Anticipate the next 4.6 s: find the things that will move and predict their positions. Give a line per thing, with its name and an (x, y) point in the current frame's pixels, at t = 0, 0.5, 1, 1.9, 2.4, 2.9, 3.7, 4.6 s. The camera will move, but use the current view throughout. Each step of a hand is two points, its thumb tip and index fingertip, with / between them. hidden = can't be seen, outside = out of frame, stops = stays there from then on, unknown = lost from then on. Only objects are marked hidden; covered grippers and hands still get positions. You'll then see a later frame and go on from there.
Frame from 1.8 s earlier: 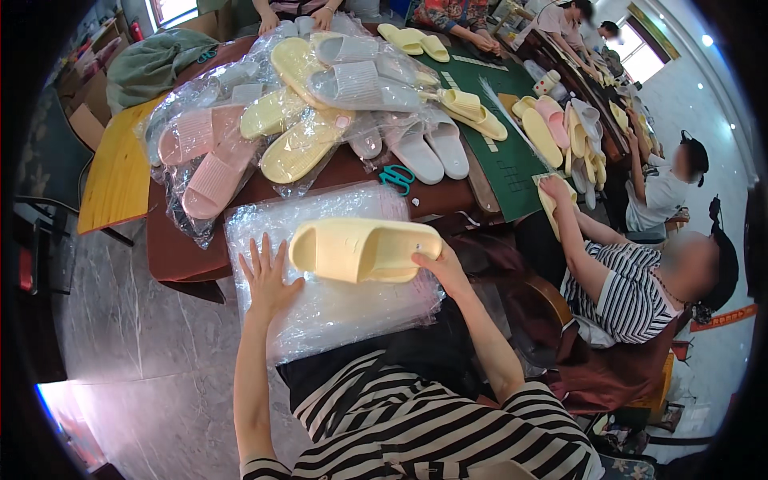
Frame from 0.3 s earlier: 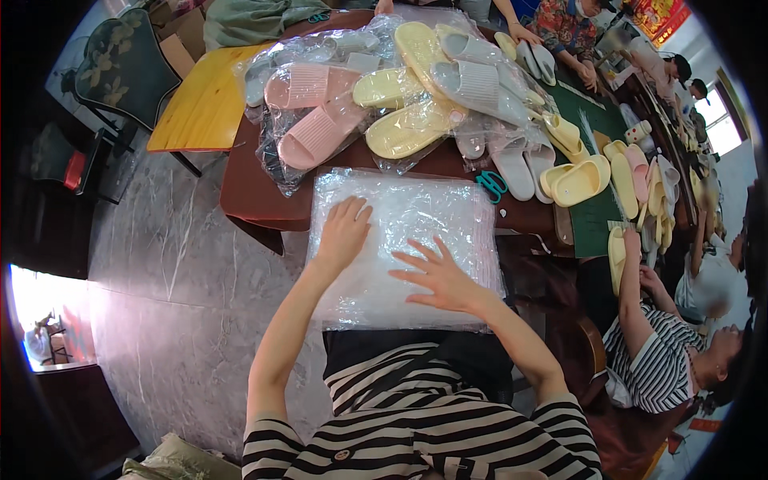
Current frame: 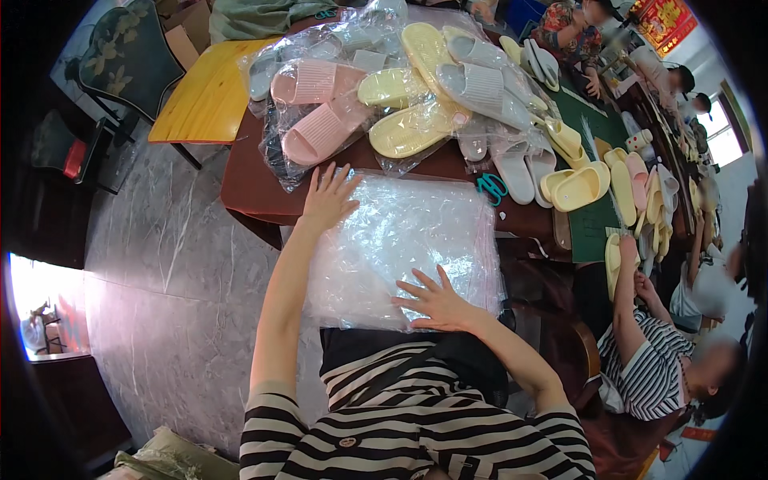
pair of pink slippers: (318, 106) (318, 106) (318, 106) (318, 106) (321, 107) (289, 114) (404, 227) (400, 228)
clear plastic bag: (316, 112) (316, 112) (316, 112) (316, 112) (319, 112) (285, 120) (404, 230) (400, 231)
left hand: (357, 203)/(361, 176) (372, 252)/(365, 210) (366, 241)/(351, 203) (353, 229)/(345, 199) (299, 141)/(294, 141) (239, 135)/(244, 122) (335, 242)/(341, 220) (339, 248)/(336, 227)
right hand: (410, 326)/(394, 299) (406, 283)/(396, 258) (414, 225)/(417, 195) (397, 241)/(382, 204) (394, 245)/(379, 205) (393, 233)/(389, 208) (520, 229)/(517, 219) (463, 227)/(464, 207)

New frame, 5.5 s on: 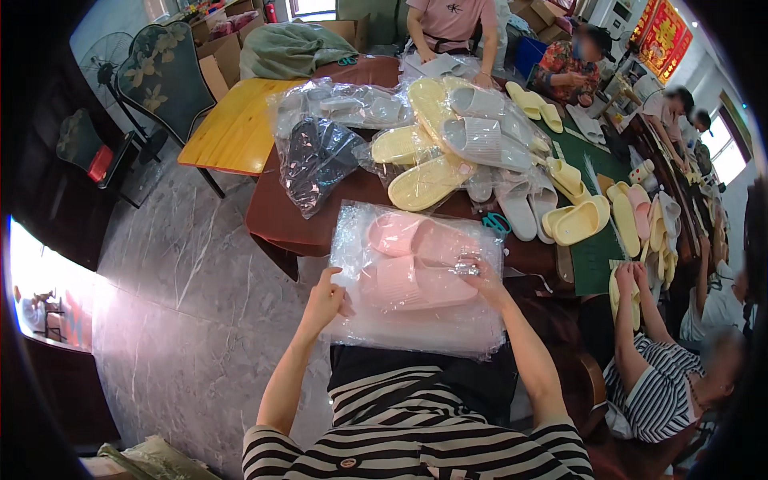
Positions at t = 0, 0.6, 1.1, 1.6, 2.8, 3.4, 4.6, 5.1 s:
pair of pink slippers: (416, 260) (415, 268) (534, 280) (462, 260) (455, 286) (455, 285) (461, 287) (567, 247)
clear plastic bag: (414, 262) (415, 269) (415, 277) hidden hidden hidden hidden hidden
left hand: (344, 288)/(339, 271) (374, 255)/(367, 234) (386, 276)/(378, 245) (376, 279)/(371, 250) (370, 275)/(366, 246) (375, 277)/(371, 248) stops
right hand: (459, 278)/(458, 257) (454, 282)/(448, 262) (565, 306)/(567, 295) (499, 288)/(500, 275) (477, 307)/(485, 287) (483, 307)/(490, 287) (490, 307)/(495, 291) (568, 284)/(572, 284)

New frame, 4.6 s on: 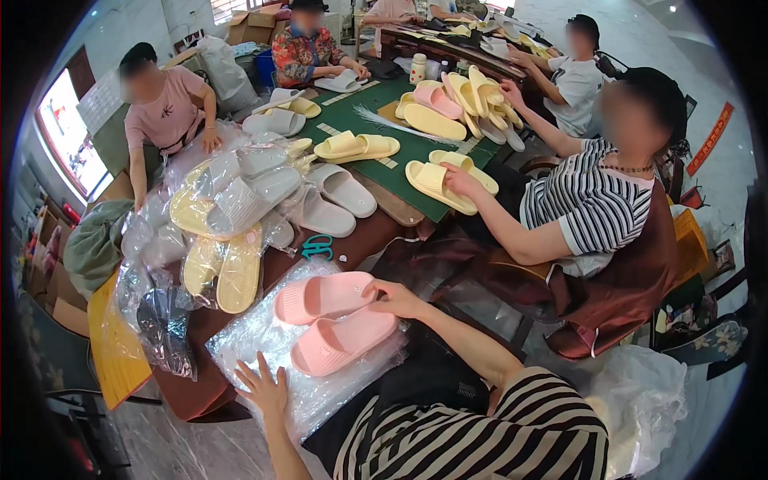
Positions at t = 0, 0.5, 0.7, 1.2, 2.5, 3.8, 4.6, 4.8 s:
pair of pink slippers: (336, 319) (389, 198) (400, 162) (390, 177) stops
left hand: (281, 372)/(257, 355) (283, 372)/(259, 357) (285, 375)/(260, 359) (285, 375)/(261, 359) (286, 371)/(261, 356) (293, 367)/(265, 352) (291, 357)/(264, 343) (274, 354)/(251, 345)
right hand: (372, 310)/(363, 295) (418, 225)/(423, 219) (406, 190)/(413, 188) (304, 283)/(296, 275) (303, 339)/(288, 321) (314, 310)/(297, 292) (341, 368)/(317, 355) (341, 372)/(316, 358)

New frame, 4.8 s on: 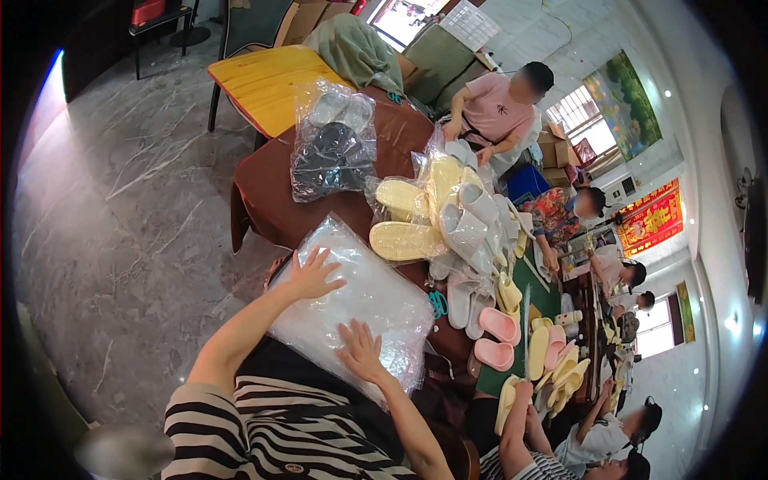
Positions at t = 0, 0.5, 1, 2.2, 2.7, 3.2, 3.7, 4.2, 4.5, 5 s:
pair of black slippers: (332, 158) (332, 158) (340, 150) (314, 117) (387, 279) (359, 297) (366, 300) (368, 296) (373, 297) (386, 314)
clear plastic bag: (332, 161) (332, 161) (341, 150) (314, 116) (378, 274) (363, 299) (357, 299) (357, 298) (360, 299) (364, 306)
left hand: (340, 286)/(339, 260) (316, 189)/(339, 162) (304, 171)/(337, 154) (282, 136)/(283, 114) (313, 264)/(332, 270) (318, 270)/(314, 265) (314, 275)/(308, 254) (311, 292)/(318, 253) (304, 272)/(317, 262) (324, 266)/(337, 247)
right hand: (337, 353)/(342, 327) (326, 359)/(335, 329) (305, 349)/(313, 323) (321, 346)/(328, 323) (475, 327)/(471, 309) (420, 343)/(426, 338) (420, 333)/(411, 328) (394, 322)/(413, 308) (401, 330)/(407, 314) (409, 345)/(416, 329)

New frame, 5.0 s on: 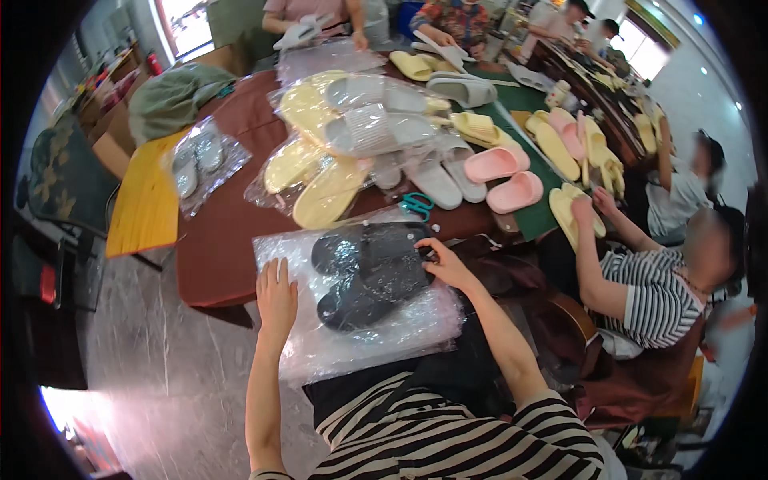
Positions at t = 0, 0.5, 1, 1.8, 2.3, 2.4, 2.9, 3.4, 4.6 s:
pair of black slippers: (373, 270) (394, 281) (499, 204) (577, 213) stops
pair of gray slippers: (378, 116) (378, 116) (378, 116) (378, 116) (378, 116) (378, 116) (378, 116) (381, 119) (343, 270)
clear plastic bag: (378, 116) (378, 116) (378, 116) (378, 116) (378, 116) (378, 116) (378, 116) (381, 119) (343, 272)
left hand: (293, 286)/(285, 263) (300, 293)/(290, 267) (304, 295)/(292, 267) (316, 301)/(302, 276) (314, 286)/(300, 259) (309, 284)/(298, 259) (326, 276)/(314, 249) (345, 287)/(344, 260) (290, 298)/(276, 275)
right hand: (425, 268)/(417, 248) (455, 278)/(447, 261) (539, 248)/(546, 234) (382, 271)/(367, 250) (370, 340)/(348, 316) (371, 342)/(349, 319) (361, 194)/(358, 187) (360, 150)/(353, 133) (410, 246)/(406, 237)

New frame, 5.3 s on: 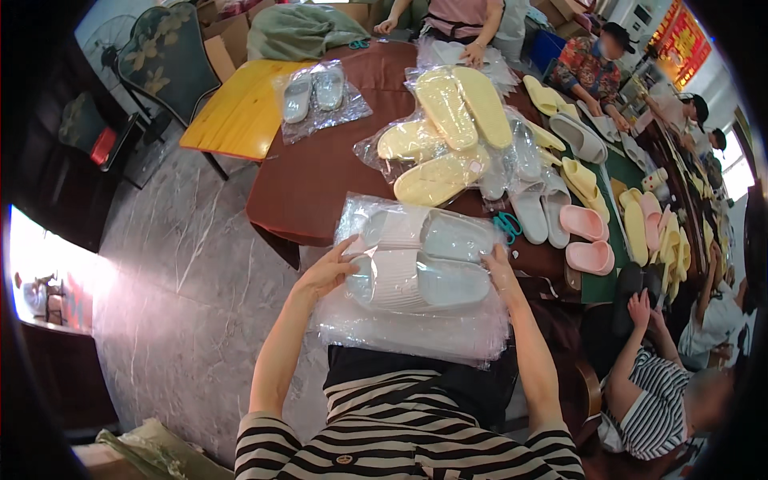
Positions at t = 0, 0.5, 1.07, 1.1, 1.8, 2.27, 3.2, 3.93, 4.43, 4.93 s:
pair of gray slippers: (420, 258) (423, 261) (435, 258) (435, 258) (428, 263) (427, 266) (429, 273) (429, 277) (477, 289) (598, 223)
clear plastic bag: (416, 258) (418, 262) (424, 260) (423, 260) (420, 265) (421, 269) (424, 271) (422, 275) (428, 273) (431, 277)
left hand: (358, 269)/(356, 235) (352, 266)/(344, 244) (328, 283)/(332, 274) (328, 282)/(331, 274) (338, 282)/(337, 269) (341, 292)/(338, 287) (363, 230)/(364, 214) (363, 240)/(363, 216) (367, 245)/(362, 220) unknown
right hand: (479, 256)/(482, 250) (473, 288)/(478, 267) (481, 283)/(486, 261) (482, 282)/(487, 261) (475, 287)/(477, 269) (467, 285)/(468, 262) (462, 283)/(462, 259) (458, 289)/(460, 266) (509, 309)/(510, 297) (598, 265)/(605, 264)

